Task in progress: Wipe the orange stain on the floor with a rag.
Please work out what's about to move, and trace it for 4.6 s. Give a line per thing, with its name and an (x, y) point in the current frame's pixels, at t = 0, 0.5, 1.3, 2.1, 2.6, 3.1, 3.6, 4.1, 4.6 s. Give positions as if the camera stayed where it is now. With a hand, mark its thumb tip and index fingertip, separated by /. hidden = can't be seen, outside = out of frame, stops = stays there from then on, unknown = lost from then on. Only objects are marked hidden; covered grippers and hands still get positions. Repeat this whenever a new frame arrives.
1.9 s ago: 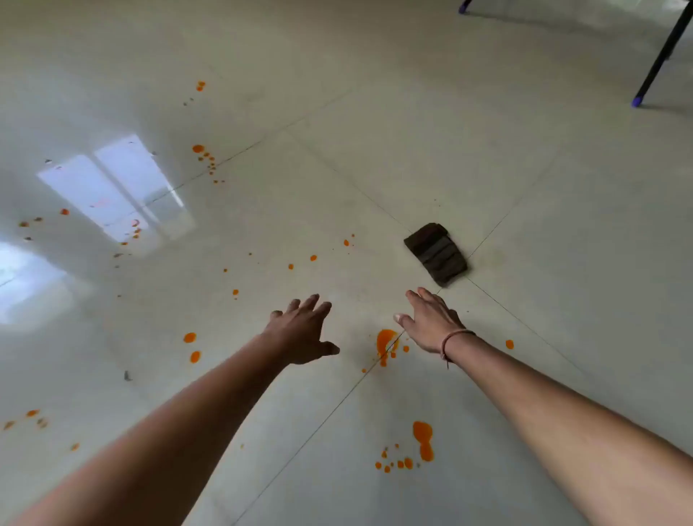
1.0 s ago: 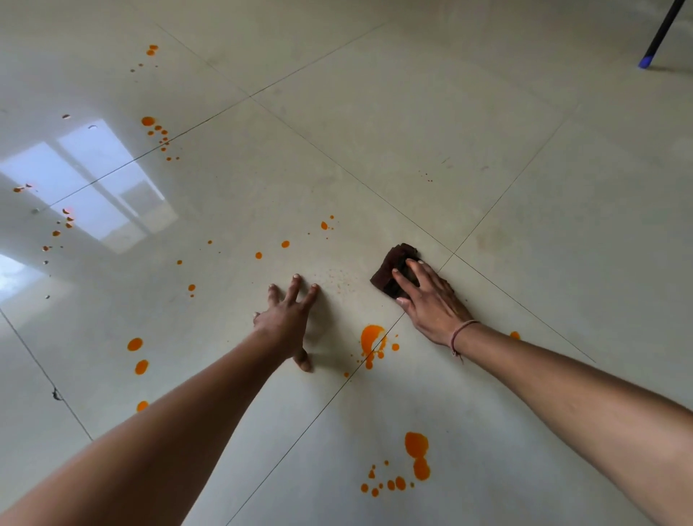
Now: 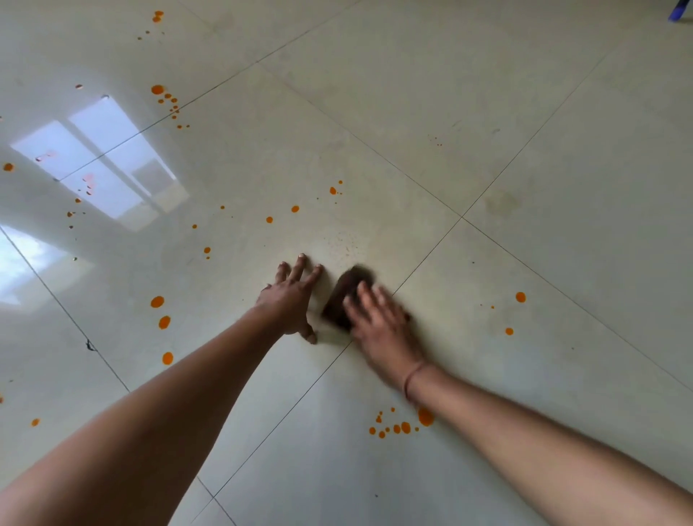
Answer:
dark brown folded rag: (351, 298) (368, 340) (394, 299) (362, 440) (380, 335) (363, 369) (486, 353) (515, 284) (420, 304)
left hand: (312, 342)/(316, 262) (310, 343)/(316, 262) (314, 355)/(317, 264) (318, 376)/(347, 286) (317, 373)/(347, 285) (317, 375)/(346, 286) (369, 364)/(397, 281) (393, 368)/(399, 278) (386, 366)/(383, 279)
right hand: (360, 324)/(357, 297) (386, 368)/(370, 339) (402, 327)/(394, 299) (377, 482)/(351, 446) (392, 354)/(378, 333) (377, 398)/(360, 368) (486, 385)/(477, 352) (501, 306)/(502, 286) (425, 332)/(414, 306)

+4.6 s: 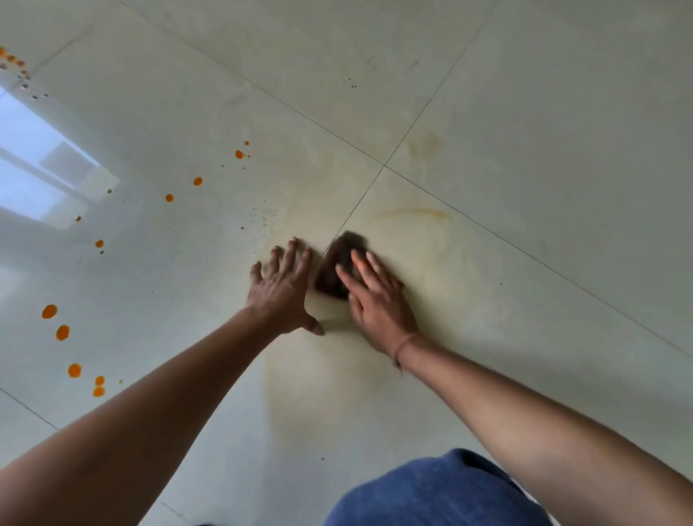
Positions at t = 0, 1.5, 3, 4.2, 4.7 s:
dark brown folded rag: (342, 266) (332, 249) (66, 351) (32, 368) (10, 305)
left hand: (320, 334)/(306, 245) (268, 331)/(293, 239) (127, 465)/(15, 413) (24, 413)/outside (25, 415)/outside
right hand: (355, 293)/(343, 268) (344, 281)/(333, 256) (103, 372)/(76, 356) (80, 389)/(36, 371) (39, 318)/(10, 301)

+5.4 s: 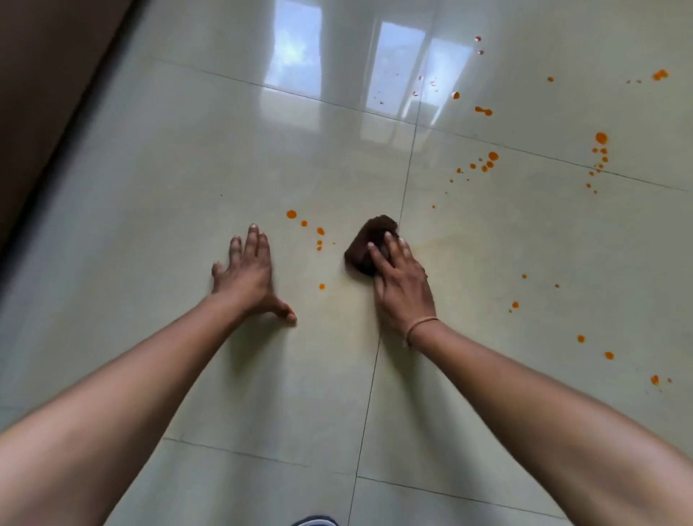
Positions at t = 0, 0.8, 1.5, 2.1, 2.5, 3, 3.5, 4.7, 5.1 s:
dark brown folded rag: (372, 245) (283, 214) (397, 227) (424, 284) (419, 261) (303, 218) (277, 259) (566, 281) (547, 270)
left hand: (296, 323)/(259, 232) (296, 322)/(261, 234) (297, 321)/(262, 233) (372, 283)/(370, 198) (369, 281)/(356, 203) (265, 298)/(239, 209) (263, 297)/(238, 209) (437, 324)/(457, 236) (434, 318)/(459, 235)
right hand: (379, 281)/(370, 250) (295, 237)/(279, 215) (400, 257)/(395, 229) (436, 321)/(424, 286) (424, 294)/(418, 262) (304, 249)/(299, 216) (291, 298)/(275, 267) (551, 305)/(561, 283) (531, 296)/(541, 271)

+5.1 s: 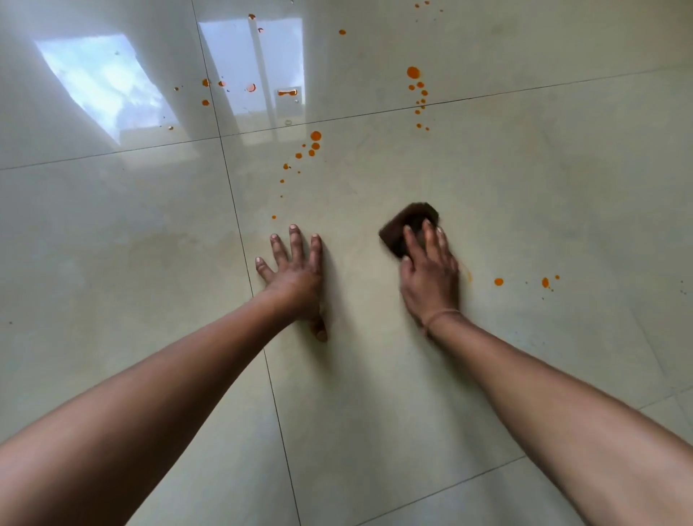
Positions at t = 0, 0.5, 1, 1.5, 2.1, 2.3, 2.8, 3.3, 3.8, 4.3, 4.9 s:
dark brown folded rag: (409, 229) (412, 290) (483, 337) (527, 301) (540, 340) (549, 263) (463, 305) (524, 321) (574, 313) (610, 352) (662, 355)
left hand: (322, 332)/(311, 234) (383, 312)/(386, 218) (395, 327)/(411, 233) (430, 349)/(445, 248) (434, 351)/(447, 249) (429, 349)/(443, 248) (428, 348)/(443, 247) (433, 343)/(449, 244) (469, 350)/(510, 273) (518, 361)/(543, 282) (601, 351)/(635, 278)
right hand: (405, 262)/(406, 231) (417, 324)/(412, 289) (483, 371)/(483, 335) (513, 333)/(520, 304) (540, 373)/(542, 340) (531, 287)/(546, 262) (465, 342)/(461, 308) (527, 352)/(526, 320) (556, 340)/(565, 314) (595, 374)/(608, 349) (662, 390)/(658, 361)

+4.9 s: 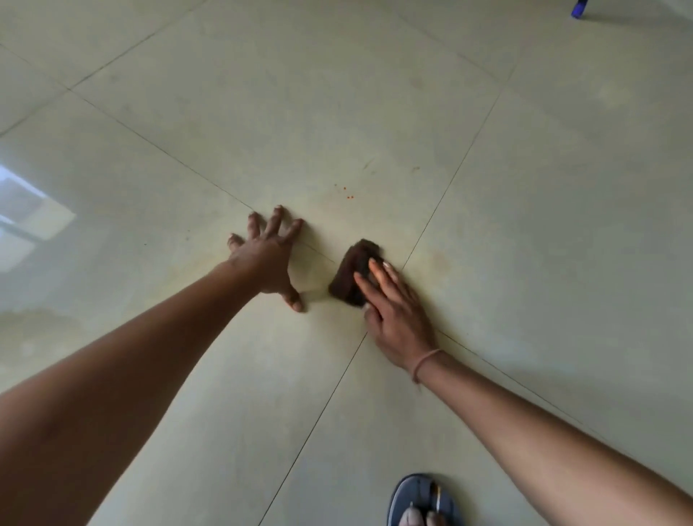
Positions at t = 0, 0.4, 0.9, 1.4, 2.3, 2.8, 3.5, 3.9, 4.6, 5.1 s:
dark brown folded rag: (356, 272) (367, 223) (392, 184) (354, 168) (242, 242) (168, 238) (47, 347) outside (60, 360) outside
left hand: (302, 314)/(298, 217) (303, 312)/(304, 213) (304, 307)/(307, 207) (305, 303)/(305, 207) (213, 323)/(144, 274) (129, 378)/(49, 313) outside outside outside outside
right hand: (370, 305)/(360, 276) (373, 255)/(368, 230) (398, 208)/(392, 190) (362, 195)/(353, 174) (271, 261)/(249, 245) (194, 259)/(178, 242) (94, 350)/(54, 343) (36, 373)/(6, 370) (107, 362)/(69, 360) (21, 414)/outside

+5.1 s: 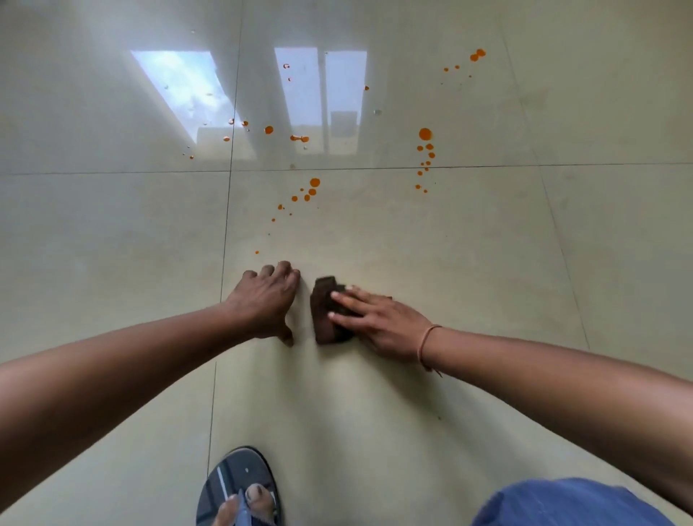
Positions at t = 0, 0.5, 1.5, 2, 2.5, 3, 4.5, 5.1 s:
dark brown folded rag: (331, 310) (287, 250) (316, 198) (295, 161) (254, 207) (293, 192) (218, 153) (183, 146)
left hand: (293, 344)/(294, 269) (240, 288)/(225, 205) (225, 286)/(222, 202) (227, 288)/(224, 204) (223, 286)/(224, 203) (227, 237)/(199, 170) (221, 232)/(181, 168) (221, 231)/(179, 170)
right hand: (364, 327)/(338, 313) (307, 274)/(286, 253) (327, 226)/(315, 200) (299, 189)/(292, 164) (273, 231)/(254, 210) (311, 214)/(295, 190) (238, 173)/(220, 158) (208, 159)/(189, 148)

